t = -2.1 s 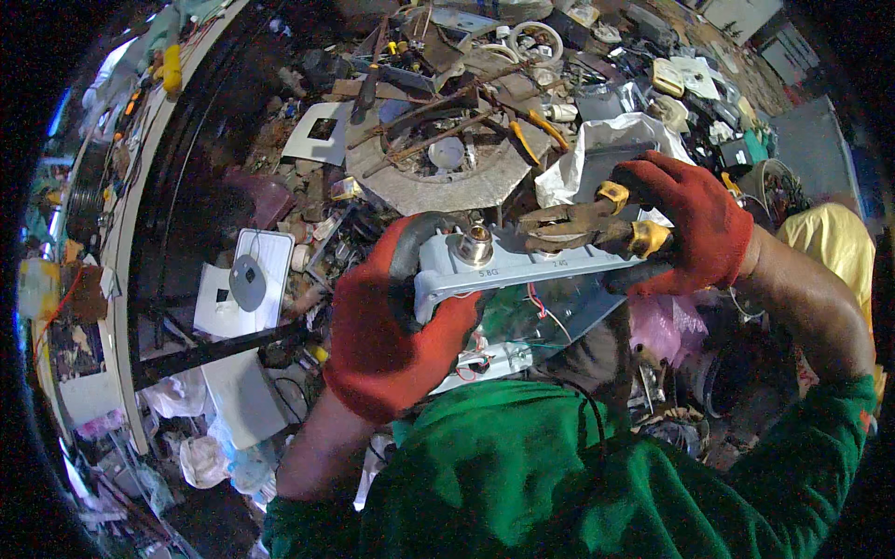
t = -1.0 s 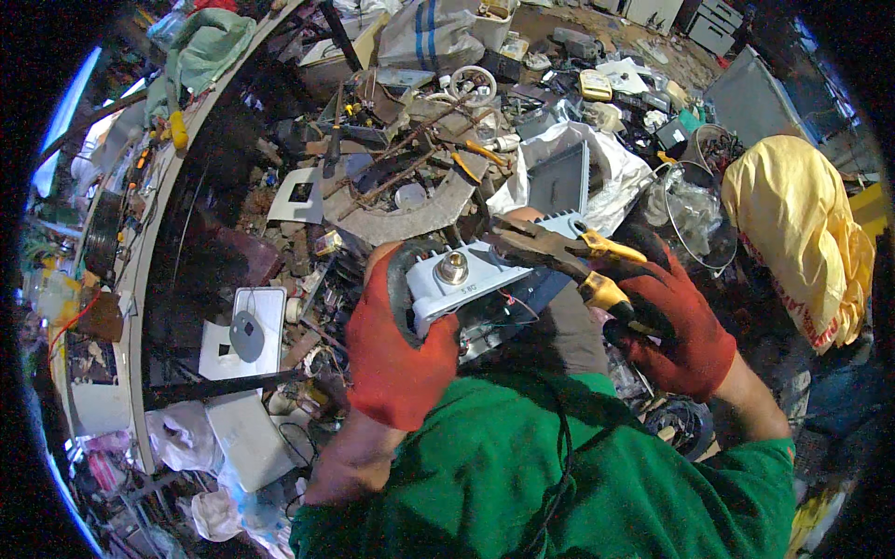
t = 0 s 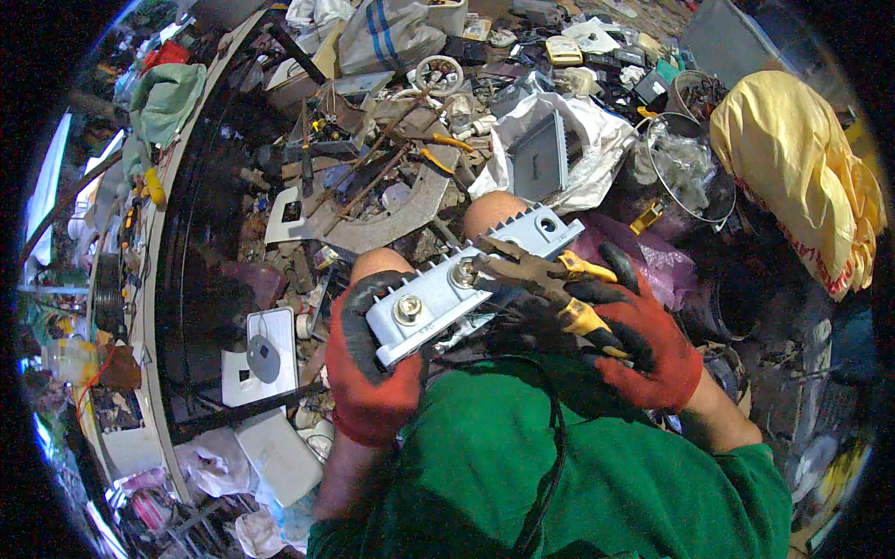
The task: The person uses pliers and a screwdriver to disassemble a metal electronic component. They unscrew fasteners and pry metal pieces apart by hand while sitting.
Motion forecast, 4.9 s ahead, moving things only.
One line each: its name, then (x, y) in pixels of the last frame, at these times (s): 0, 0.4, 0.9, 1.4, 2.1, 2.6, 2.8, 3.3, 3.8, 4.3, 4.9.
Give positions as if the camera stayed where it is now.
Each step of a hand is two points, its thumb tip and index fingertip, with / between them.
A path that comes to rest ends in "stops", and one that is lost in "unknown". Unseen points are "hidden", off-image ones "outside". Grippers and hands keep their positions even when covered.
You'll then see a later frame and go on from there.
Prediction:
light grey finned metal housing: (468, 286) (461, 276) (383, 237) (448, 259) (493, 333) (496, 296) (513, 293) (493, 308) (486, 302) (498, 319) (493, 328)
yellow and black handled pliers: (559, 291) (596, 214) (428, 94) (389, 147) (377, 200) (687, 250) (669, 328) (617, 338) (608, 339) (644, 343) (639, 348)
left hand: (412, 341)/(375, 281) (385, 331)/(351, 278) (437, 340)/(334, 329) (478, 365)/(427, 313) (472, 372)/(361, 242) (461, 318)/(379, 219) (477, 320)/(398, 219) (464, 337)/(377, 249) (424, 316)/(364, 239) (476, 367)/(382, 288) (457, 364)/(376, 295)
right hand: (604, 368)/(593, 312) (587, 275)/(584, 248) (418, 160)/(418, 127) (402, 199)/(390, 175) (442, 272)/(409, 220) (689, 343)/(692, 275) (678, 418)/(688, 359) (630, 432)/(630, 375) (620, 439)/(622, 379) (643, 432)/(652, 373) (639, 436)/(650, 380)

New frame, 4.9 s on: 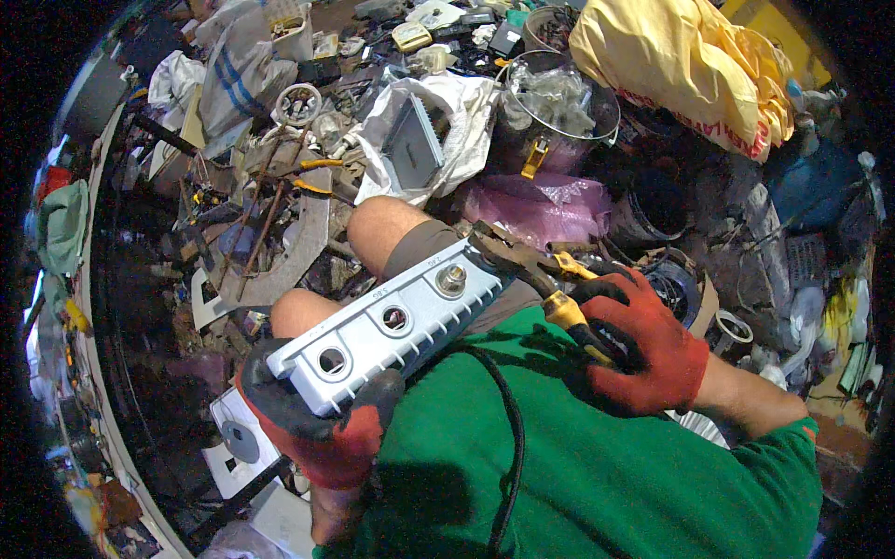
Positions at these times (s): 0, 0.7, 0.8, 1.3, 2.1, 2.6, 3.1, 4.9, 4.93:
light grey finned metal housing: (392, 328) (380, 317) (378, 323) (416, 319) (408, 270) (379, 287) (346, 298) (291, 333) (285, 340)
yellow and black handled pliers: (557, 286) (565, 270) (571, 274) (569, 260) (540, 244) (529, 242) (494, 218) (474, 158) (462, 159)
left hand: (371, 377)/(271, 342) (367, 354)/(276, 320) (399, 368)/(277, 321) (441, 398)/(332, 340) (452, 327)/(364, 258) (431, 339)/(329, 270) (381, 344)/(287, 271) (327, 336)/(248, 327) (318, 345)/(241, 334)
right hand: (598, 373)/(583, 314) (606, 335)/(599, 270) (601, 319)/(604, 248) (584, 294)/(576, 239) (566, 266)/(554, 221) (550, 258)/(531, 211) (543, 233)/(489, 168) (536, 182)/(490, 124) (524, 183)/(475, 120)

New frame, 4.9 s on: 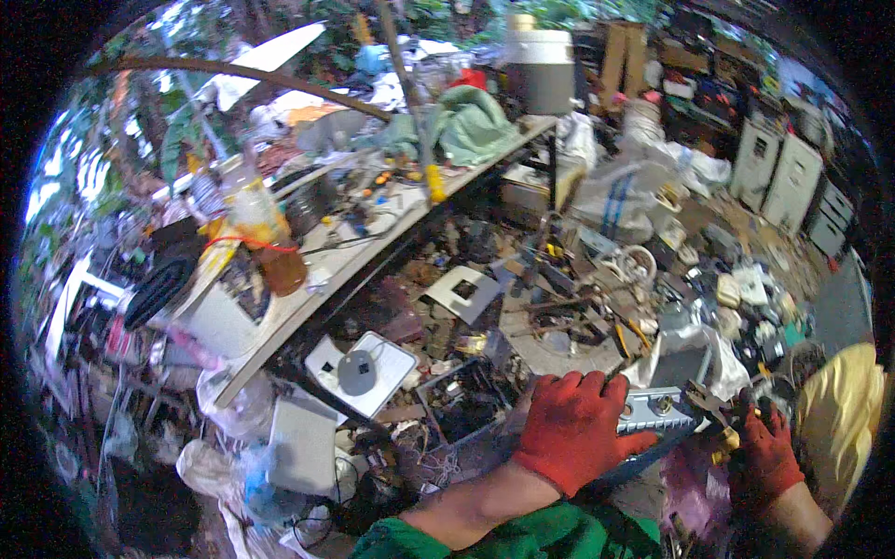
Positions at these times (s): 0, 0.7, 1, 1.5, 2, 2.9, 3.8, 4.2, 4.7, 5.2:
light grey finned metal housing: (636, 422) (625, 417) (640, 416) (648, 427) (635, 440) (602, 448) (602, 439) (625, 443) (632, 437) (624, 448)
yellow and black handled pliers: (724, 422) (716, 406) (736, 408) (722, 416) (706, 438) (699, 401) (690, 367) (698, 371) (690, 365) (686, 385)
left hand: (647, 441)/(617, 392) (618, 441)/(607, 382) (625, 440)/(613, 377) (636, 457)/(629, 388) (648, 455)/(662, 379) (651, 403)/(661, 369) (652, 362)/(659, 358) (662, 373)/(668, 354) (668, 370)/(671, 341) (658, 386)/(660, 364)
right hand: (734, 459)/(747, 408) (722, 448)/(742, 384) (730, 455)/(759, 386) (735, 466)/(750, 400) (727, 496)/(733, 440) (762, 415)/(760, 378) (761, 350)/(748, 329) (768, 365)/(749, 343) (757, 354)/(743, 338) (697, 432)/(744, 360)

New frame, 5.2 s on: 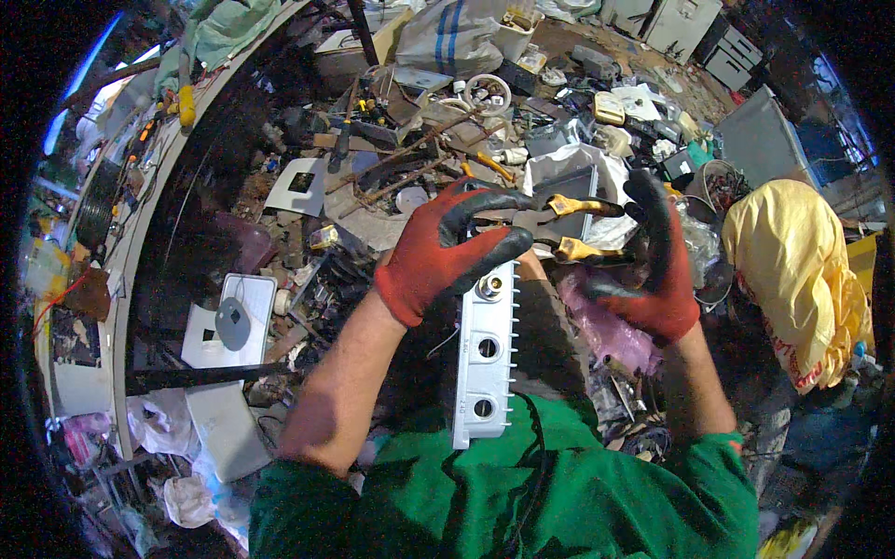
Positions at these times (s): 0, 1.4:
light grey finned metal housing: (485, 335) (519, 320)
yellow and black handled pliers: (557, 229) (616, 252)
left hand: (510, 239)/(508, 205) (546, 188)/(541, 181)
right hand: (593, 292)/(646, 184) (625, 280)/(628, 221)

